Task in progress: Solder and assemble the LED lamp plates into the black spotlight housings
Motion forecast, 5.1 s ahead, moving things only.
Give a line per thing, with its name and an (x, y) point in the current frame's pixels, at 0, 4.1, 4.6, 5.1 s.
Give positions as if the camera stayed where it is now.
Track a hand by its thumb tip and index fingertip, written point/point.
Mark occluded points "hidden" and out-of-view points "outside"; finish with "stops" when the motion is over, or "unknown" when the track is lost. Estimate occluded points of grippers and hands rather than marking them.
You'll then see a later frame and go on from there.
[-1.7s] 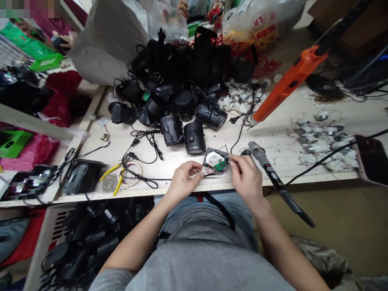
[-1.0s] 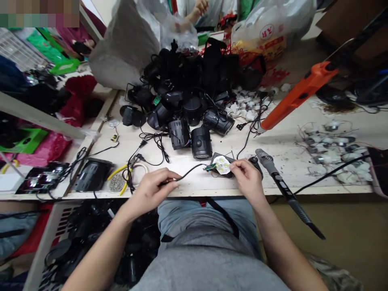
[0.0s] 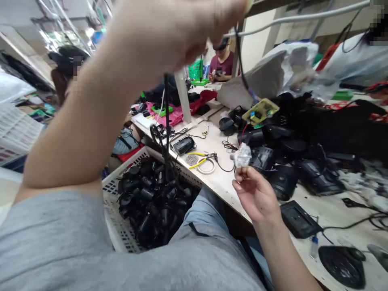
black rectangular tray: (299, 219) (299, 219) (299, 219) (290, 214)
right hand: (245, 168)/(242, 172) (238, 230)/(232, 235) (264, 224)/(259, 229) (274, 207)/(298, 201)

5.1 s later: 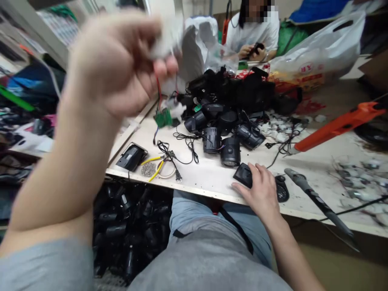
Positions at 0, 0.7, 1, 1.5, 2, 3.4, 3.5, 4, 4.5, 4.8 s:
white LED plate with wired circuit board and cord: hidden (220, 169) (218, 164) (240, 182) (242, 184) hidden hidden hidden (232, 184) (232, 185)
black rectangular tray: (245, 175) (237, 182) (240, 184) (240, 184) (240, 184) (234, 188) (234, 188) (235, 187) (232, 184) (231, 184)
small wired motor with white gearbox: hidden hidden (228, 215) (253, 226) (265, 219) (236, 196) (236, 195) (237, 194) (248, 186) (249, 192)
right hand: (234, 179)/(246, 165) (221, 187)/(221, 169) (225, 191)/(220, 204) (243, 209)/(239, 207) (263, 209)/(257, 206) (241, 174)/(238, 179) (235, 173)/(231, 174) (234, 168)/(232, 174) (247, 181)/(242, 176) (248, 189)/(245, 185)

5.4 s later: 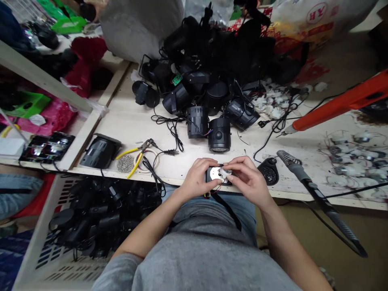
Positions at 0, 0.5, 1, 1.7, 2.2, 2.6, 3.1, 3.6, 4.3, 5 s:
small wired motor with white gearbox: (224, 174) (220, 198) (209, 200) (249, 205) (215, 183) (216, 181) (223, 174) (225, 174) (244, 180) (243, 176)
left hand: (222, 181)/(220, 167) (221, 180)/(223, 176) (221, 179)/(221, 174) (224, 185)/(222, 177) (225, 187)/(221, 172) (221, 183)/(221, 171) (223, 184)/(221, 172) (221, 184)/(221, 170) (222, 185)/(219, 170) (237, 148)/(238, 142)
right hand: (226, 174)/(223, 168) (235, 171)/(231, 170) (212, 198)/(212, 189) (240, 206)/(242, 198) (231, 175)/(226, 176) (217, 186)/(213, 178) (224, 173)/(223, 169) (230, 173)/(224, 167) (240, 180)/(239, 174) (245, 180)/(242, 174)

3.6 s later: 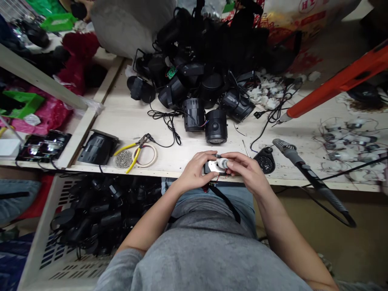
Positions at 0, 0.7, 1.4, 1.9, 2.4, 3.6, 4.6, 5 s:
small wired motor with white gearbox: (222, 163) (240, 169) (240, 166) (240, 166) (238, 167) stops
small motor with white gearbox: hidden hidden hidden hidden (230, 135) (212, 164) (217, 157) (216, 157)
left hand: (219, 174)/(218, 161) (220, 175)/(217, 160) (233, 137)/(234, 131) (263, 90)/(262, 92) (233, 141)/(239, 129) (221, 167)/(211, 160) (222, 157)/(216, 156) (221, 156)/(218, 153)
right hand: (227, 162)/(222, 157) (238, 170)/(237, 164) (242, 169)/(239, 164) (244, 171)/(241, 166) (241, 172)/(239, 166) (201, 179)/(206, 163) (215, 182)/(212, 194) (216, 181)/(213, 192)

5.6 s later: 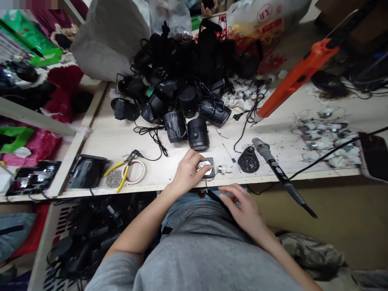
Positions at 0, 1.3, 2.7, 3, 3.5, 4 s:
orange electric screwdriver: (297, 78) hidden (267, 99) (244, 148) (235, 174) (241, 174)
left hand: (212, 165)/(206, 162) (114, 181)/(115, 178) (150, 175)/(149, 177) (196, 182)/(196, 182) (205, 185)/(205, 186) (208, 184)/(207, 184)
right hand: (222, 193)/(219, 191) (242, 165)/(254, 141) (240, 107)/(259, 89) (270, 149)/(238, 124) (286, 196)/(229, 146) unknown

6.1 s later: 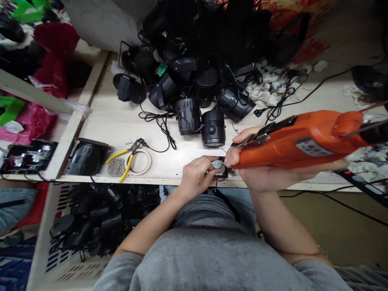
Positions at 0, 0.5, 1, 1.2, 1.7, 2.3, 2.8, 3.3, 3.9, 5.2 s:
white LED plate with wired circuit board and cord: (218, 167) (216, 167) (215, 167) (212, 168) (217, 168) (217, 168) (217, 167) (219, 168) (202, 177) (215, 170)
orange electric screwdriver: (297, 144) hidden hidden hidden (241, 148) (253, 152) (327, 95) outside stops
left hand: (219, 169)/(214, 173) (215, 167)/(213, 172) (213, 170)/(211, 175) (214, 169)/(213, 162) (220, 172)/(215, 159) (219, 173)/(214, 160) (220, 170)/(221, 160) (223, 170)/(221, 161) (201, 177)/(196, 167) (209, 188)/(215, 192)
right hand: (357, 156)/(245, 138) (365, 177)/(261, 151) unknown

